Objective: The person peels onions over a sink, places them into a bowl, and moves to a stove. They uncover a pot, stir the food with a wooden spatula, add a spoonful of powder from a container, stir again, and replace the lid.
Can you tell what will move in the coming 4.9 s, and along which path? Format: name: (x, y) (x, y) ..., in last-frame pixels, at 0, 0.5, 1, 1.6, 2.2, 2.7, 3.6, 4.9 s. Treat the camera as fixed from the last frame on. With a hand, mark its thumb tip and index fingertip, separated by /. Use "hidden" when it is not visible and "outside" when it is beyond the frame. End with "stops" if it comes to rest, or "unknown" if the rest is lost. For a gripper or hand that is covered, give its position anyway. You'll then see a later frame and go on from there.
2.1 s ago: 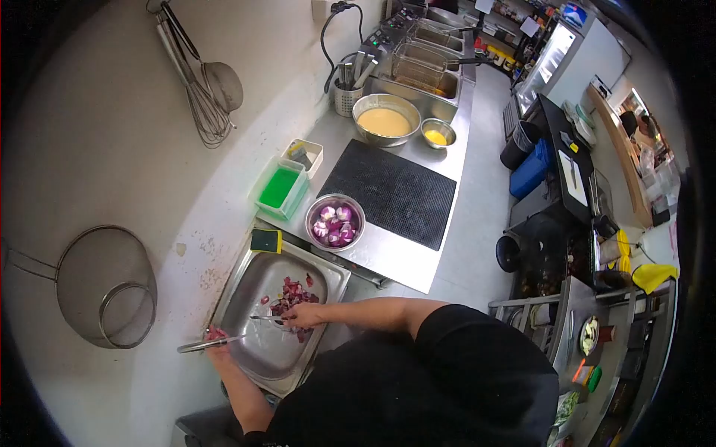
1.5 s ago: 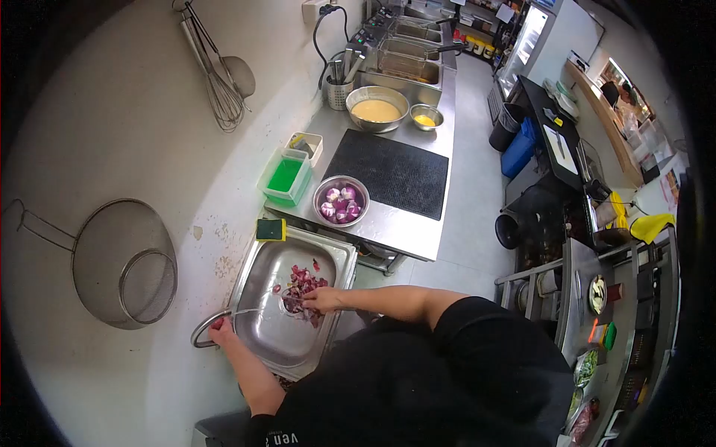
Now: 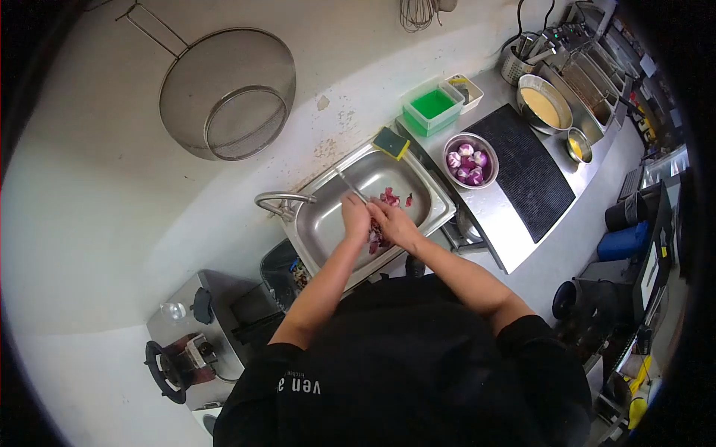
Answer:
kitchen knife: (358, 193) (366, 187) (374, 184) (342, 204) (344, 206) (343, 209) (345, 205) (337, 210)
red onion: hidden (359, 206) (348, 212) (350, 206) (350, 207) (350, 210) (351, 215) (345, 220)
left hand: (350, 188)/(355, 192) (341, 187)/(356, 192) (331, 191)/(345, 203) (333, 190)/(354, 197) (339, 195)/(352, 199) (340, 200)/(353, 202) (332, 195)/(352, 205) (353, 217)/(351, 207)
right hand: (371, 205)/(372, 198) (376, 190)/(373, 197) (382, 185)/(379, 192) (362, 215)/(360, 200) (363, 218)/(361, 203) (361, 219)/(359, 205) (362, 209)/(360, 225) (361, 217)/(358, 204)

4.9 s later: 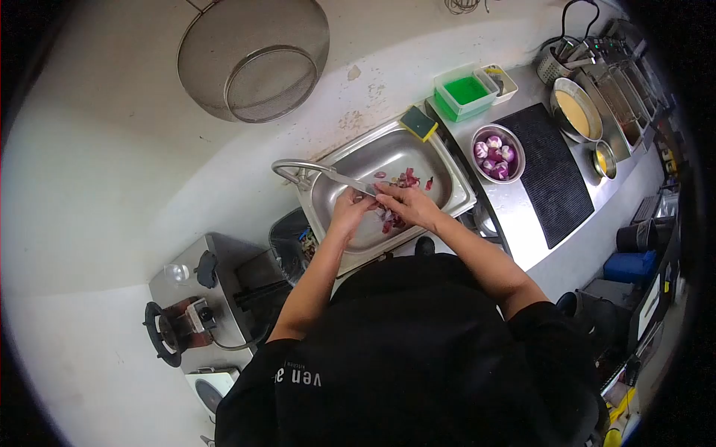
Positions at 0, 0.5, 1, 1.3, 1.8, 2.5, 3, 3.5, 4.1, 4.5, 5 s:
kitchen knife: (358, 186) (381, 177) (371, 177) (356, 195) (387, 175) (382, 174) (367, 181) (364, 182) (383, 174) (369, 179) (373, 171)
left hand: (373, 194)/(372, 184) (372, 193)/(375, 179) (364, 193)/(364, 178) (372, 201)/(367, 184) (370, 195)/(374, 182) (355, 184)/(371, 181) (357, 180)/(372, 184) (368, 188)/(374, 189) stops
right hand: (382, 196)/(380, 181) (395, 179)/(403, 202) (389, 185)/(387, 199) (378, 206)/(383, 180) (398, 181)/(395, 201) (393, 181)/(389, 187) (384, 189)/(383, 184) (380, 191)/(380, 182) (397, 174)/(399, 198) (387, 189)/(383, 187) (386, 175)/(386, 198)

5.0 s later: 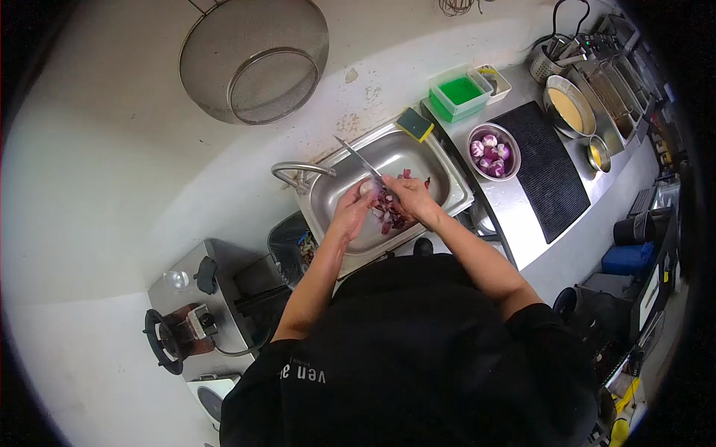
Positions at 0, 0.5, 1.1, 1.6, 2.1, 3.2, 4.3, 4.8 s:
kitchen knife: (373, 171) (366, 175) (387, 162) (380, 178) (384, 172) (376, 183) (390, 184) (398, 178)
red onion: (368, 189) (368, 191) (377, 196) (372, 196) (379, 194) (366, 190) (375, 192) (384, 188)
left hand: (373, 188)/(374, 173) (371, 192)/(371, 178) (373, 194)/(380, 181) (368, 186)/(375, 186) (376, 188)/(382, 183) (379, 191)/(358, 178) (385, 193)/(366, 181) (394, 188)/(374, 177)
right hand: (386, 175)/(386, 198) (383, 179)/(389, 202) (398, 165)/(398, 184) (391, 176)/(387, 196) (395, 173)/(394, 194) (388, 181)/(387, 203) (402, 179)/(400, 204) (410, 173)/(415, 202)

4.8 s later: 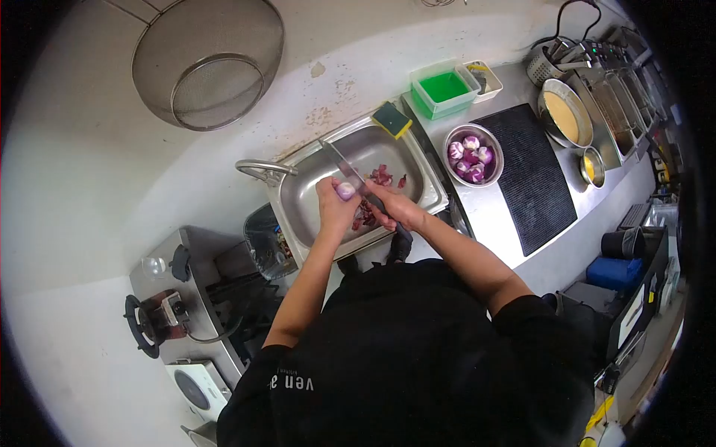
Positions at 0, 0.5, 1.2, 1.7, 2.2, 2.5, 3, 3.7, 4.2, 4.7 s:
kitchen knife: (357, 182) (365, 171) (324, 180) (300, 183) (322, 175) (308, 174) (392, 178) (482, 187) (508, 152) (504, 153)
red onion: (346, 190) (344, 188) (276, 158) (294, 171) (317, 187) (321, 196) (291, 171) (274, 160) (461, 155) (452, 162)
left hand: (357, 190)/(336, 178) (342, 186)/(345, 173) (282, 155)/(264, 156) (300, 172)/(304, 172) (299, 171)/(312, 173) (312, 179)/(317, 177) (279, 158)/(283, 159) (265, 150)/(268, 151) (464, 153)/(469, 144) (466, 134)/(467, 134)
right hand: (371, 178)/(374, 208) (376, 167)/(378, 191) (328, 188)/(325, 173) (295, 188)/(296, 185) (331, 187)/(324, 173) (317, 190)/(312, 173) (388, 192)/(400, 169) (472, 192)/(496, 183) (499, 165)/(521, 166) (491, 167)/(508, 162)

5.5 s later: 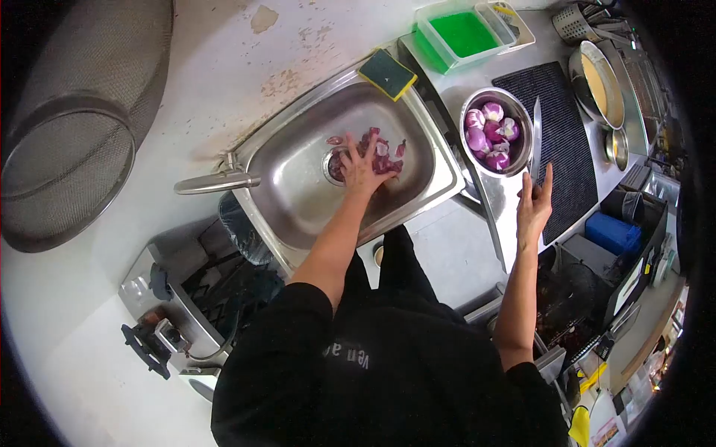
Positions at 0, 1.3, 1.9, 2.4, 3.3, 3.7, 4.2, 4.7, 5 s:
kitchen knife: (536, 143) (502, 143) (508, 174) (553, 188) (548, 178) (547, 171) (338, 152) (309, 164) (294, 158)
pile of onion peels: (367, 156) (231, 232) (253, 228) stops
left hand: (393, 174)/(373, 133) (215, 225)/(214, 221) (232, 217)/(229, 218) (231, 227)/(231, 221) (399, 157)/(402, 150) (351, 155)/(347, 140) (355, 178)/(350, 174) (243, 153)/(232, 148) (270, 190)/(264, 177)
right hand: (528, 174)/(551, 163) (481, 180)/(505, 161) (483, 208)/(514, 188) (527, 218)/(554, 200) (534, 200)/(545, 189) (535, 197)/(545, 186) (356, 183)/(362, 159) (317, 191)/(329, 170) (302, 186)/(313, 160)

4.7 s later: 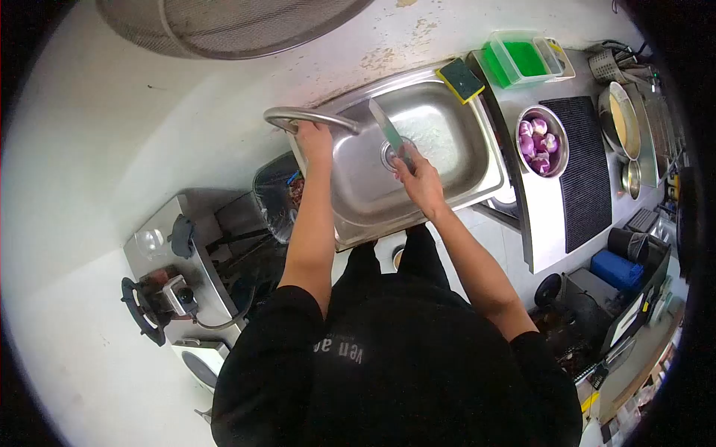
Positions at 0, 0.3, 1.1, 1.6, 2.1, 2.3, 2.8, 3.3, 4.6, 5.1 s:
kitchen knife: (392, 134) (381, 125) (401, 149) (409, 154) (414, 159) (506, 183) (570, 173) (505, 177) (523, 388) (497, 427)
steel bowl of peeled onions: (541, 142) (541, 142) (541, 142) (541, 142) (541, 142) (541, 142) (542, 142) (467, 147) (539, 367) (520, 413)
metal tap handle: (300, 127) (298, 131) (298, 131) (298, 131) (298, 131) (299, 128) (299, 119) (294, 144) hidden hidden
left hand: (317, 117)/(305, 110) (339, 155)/(334, 143) (345, 152)/(353, 162) (381, 127)/(375, 122) (353, 132)/(357, 132) (322, 101)/(332, 101) (315, 99)/(311, 97) (487, 162)/(476, 125) (558, 364)/(573, 359) (533, 402)/(534, 400)
right hand: (397, 159)/(406, 145) (384, 151)/(397, 131) (392, 169)/(399, 153) (395, 170)/(402, 159) (422, 184)/(430, 163) (495, 197)/(510, 193) (550, 163)/(546, 163) (487, 183)/(506, 174) (527, 379)/(527, 374) (505, 421)/(503, 420)

